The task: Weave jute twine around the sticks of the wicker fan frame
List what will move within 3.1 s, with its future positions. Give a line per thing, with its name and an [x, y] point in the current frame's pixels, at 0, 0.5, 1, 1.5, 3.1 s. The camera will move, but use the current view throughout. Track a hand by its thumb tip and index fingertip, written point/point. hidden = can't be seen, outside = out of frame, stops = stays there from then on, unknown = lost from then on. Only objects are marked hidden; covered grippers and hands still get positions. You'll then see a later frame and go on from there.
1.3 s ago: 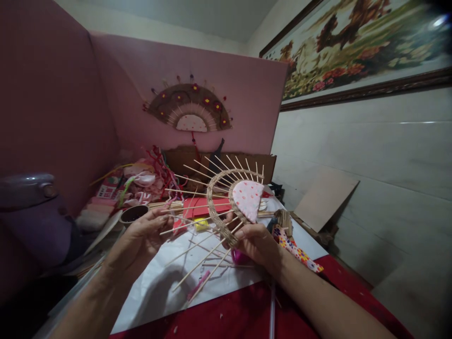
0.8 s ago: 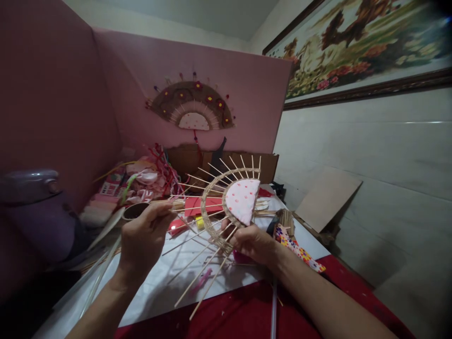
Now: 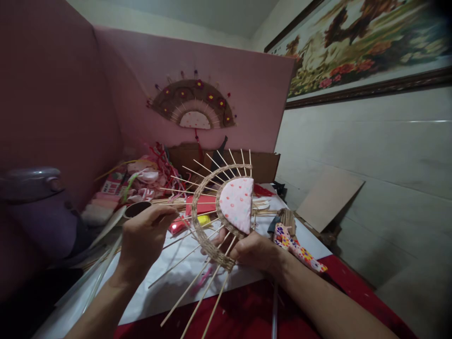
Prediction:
wicker fan frame with pink dotted center: [222, 205] [229, 201] [222, 206] [230, 201] [259, 179]
jute twine strand: [185, 220] [183, 212] [189, 221] [195, 229] hidden
left hand: [179, 215]/[180, 213] [175, 216]/[171, 208] [192, 221]/[193, 219] [200, 228]/[201, 239] [201, 158]/[199, 158]
right hand: [236, 258]/[220, 241] [246, 238]/[233, 223] [249, 258]/[233, 244] [255, 251]/[239, 236] [266, 215]/[259, 197]

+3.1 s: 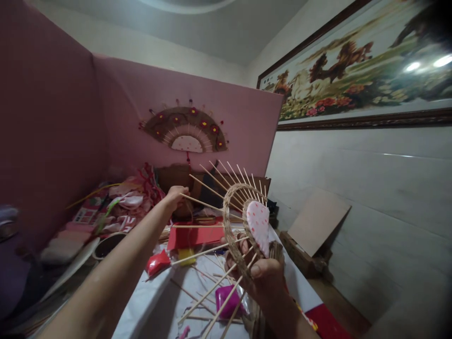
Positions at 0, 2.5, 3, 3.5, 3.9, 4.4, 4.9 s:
wicker fan frame with pink dotted center: [247, 223] [253, 218] [247, 227] [246, 232] [246, 228] stops
black yarn ball: hidden hidden [127, 196] [154, 235] [170, 248] [163, 243] [157, 242]
left hand: [191, 185]/[190, 184] [192, 196]/[189, 190] [188, 219]/[188, 215] [152, 250]/[155, 243] [168, 260]/[172, 238] [163, 248]/[164, 228] [152, 244]/[156, 226]
right hand: [254, 269]/[247, 246] [253, 255]/[246, 235] [248, 264]/[240, 240] [247, 270]/[244, 246] [245, 266]/[241, 245] [245, 264]/[245, 243] [245, 265]/[245, 241]

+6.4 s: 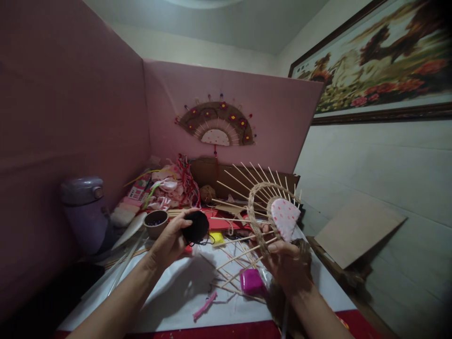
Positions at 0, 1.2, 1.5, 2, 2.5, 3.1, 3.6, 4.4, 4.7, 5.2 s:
wicker fan frame with pink dotted center: [273, 216] [270, 216] [269, 216] [269, 216] [267, 216] [268, 214] [271, 214] [265, 216] [258, 218] [245, 225]
black yarn ball: [196, 226] [192, 228] [193, 228] [192, 227] [192, 228] [186, 193] [189, 200] stops
left hand: [193, 222]/[198, 209] [190, 217]/[194, 212] [190, 217]/[195, 213] [192, 217]/[194, 212] [190, 216]/[196, 213] [187, 187]/[186, 185] [193, 184]/[194, 183] [206, 241]/[210, 240] [208, 233]/[212, 226] [216, 244]/[220, 234]
right hand: [270, 246]/[272, 230] [268, 249]/[267, 230] [267, 249]/[268, 232] [267, 250]/[265, 230] [266, 251]/[263, 231] [267, 248]/[266, 233] [269, 247]/[269, 229] [266, 252]/[261, 231] [261, 260]/[256, 244] [258, 281]/[246, 263]

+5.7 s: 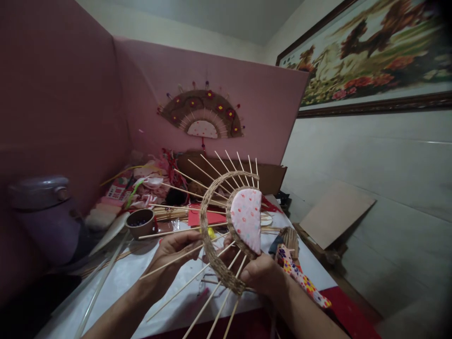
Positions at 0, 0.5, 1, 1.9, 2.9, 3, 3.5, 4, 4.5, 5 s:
wicker fan frame with pink dotted center: [232, 219] [231, 220] [231, 219] [234, 212] [225, 223] [226, 222] [232, 218] [224, 224] [230, 220] [224, 228]
jute twine strand: [201, 240] [203, 242] [198, 238] [189, 231] [192, 239] [191, 234] [182, 225] [181, 236] [180, 227] [184, 233]
left hand: [204, 243]/[208, 244] [207, 247]/[210, 245] [201, 241]/[201, 242] [180, 232]/[181, 228] [195, 237]/[194, 246] [192, 233]/[193, 239] [169, 222]/[163, 228] [167, 222]/[166, 225] [169, 226]/[170, 222] [185, 228]/[185, 230]
right hand: [248, 278]/[228, 252] [244, 256]/[221, 234] [247, 254]/[228, 241] [251, 243]/[235, 232] [259, 261]/[232, 251] [260, 262]/[232, 251] [257, 250]/[236, 242] [256, 260]/[232, 251] [263, 254]/[240, 248] [262, 268]/[236, 260]

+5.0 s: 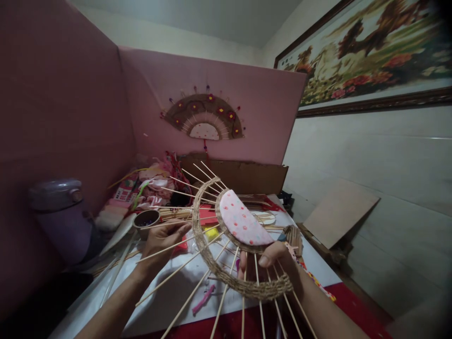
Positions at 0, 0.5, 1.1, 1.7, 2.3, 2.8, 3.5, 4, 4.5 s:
jute twine strand: [191, 231] [178, 226] [186, 229] [176, 230] [186, 232] [190, 229] [190, 226] stops
left hand: [192, 226]/[191, 228] [161, 213]/[160, 213] [178, 224]/[180, 226] [162, 214]/[159, 215] [195, 227]/[191, 233] [196, 227]/[196, 224] [194, 227]/[197, 211] [195, 226]/[199, 213] [191, 225]/[194, 213]
right hand: [266, 262]/[241, 255] [265, 259]/[239, 253] [256, 263]/[230, 256] [273, 258]/[249, 262] [265, 262]/[241, 259] [257, 252]/[234, 248] [246, 249]/[228, 250] stops

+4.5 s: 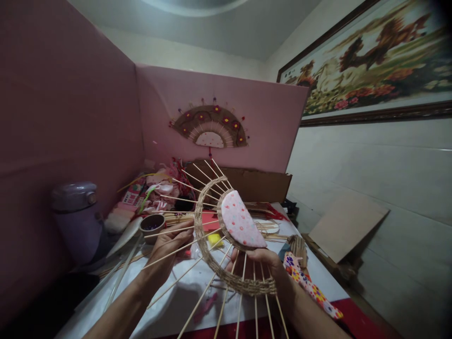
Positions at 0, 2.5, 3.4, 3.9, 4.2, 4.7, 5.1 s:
wicker fan frame with pink dotted center: [227, 226] [225, 230] [197, 225] [188, 223] [179, 217] [173, 208] [179, 209]
jute twine strand: [194, 231] hidden [238, 237] [230, 236] [222, 231] [223, 232] [215, 247]
right hand: [253, 255]/[233, 258] [258, 231]/[246, 219] [236, 255]/[233, 241] [234, 246]/[233, 251] [236, 248]/[230, 248] [233, 254]/[229, 256] [226, 279]/[215, 269]

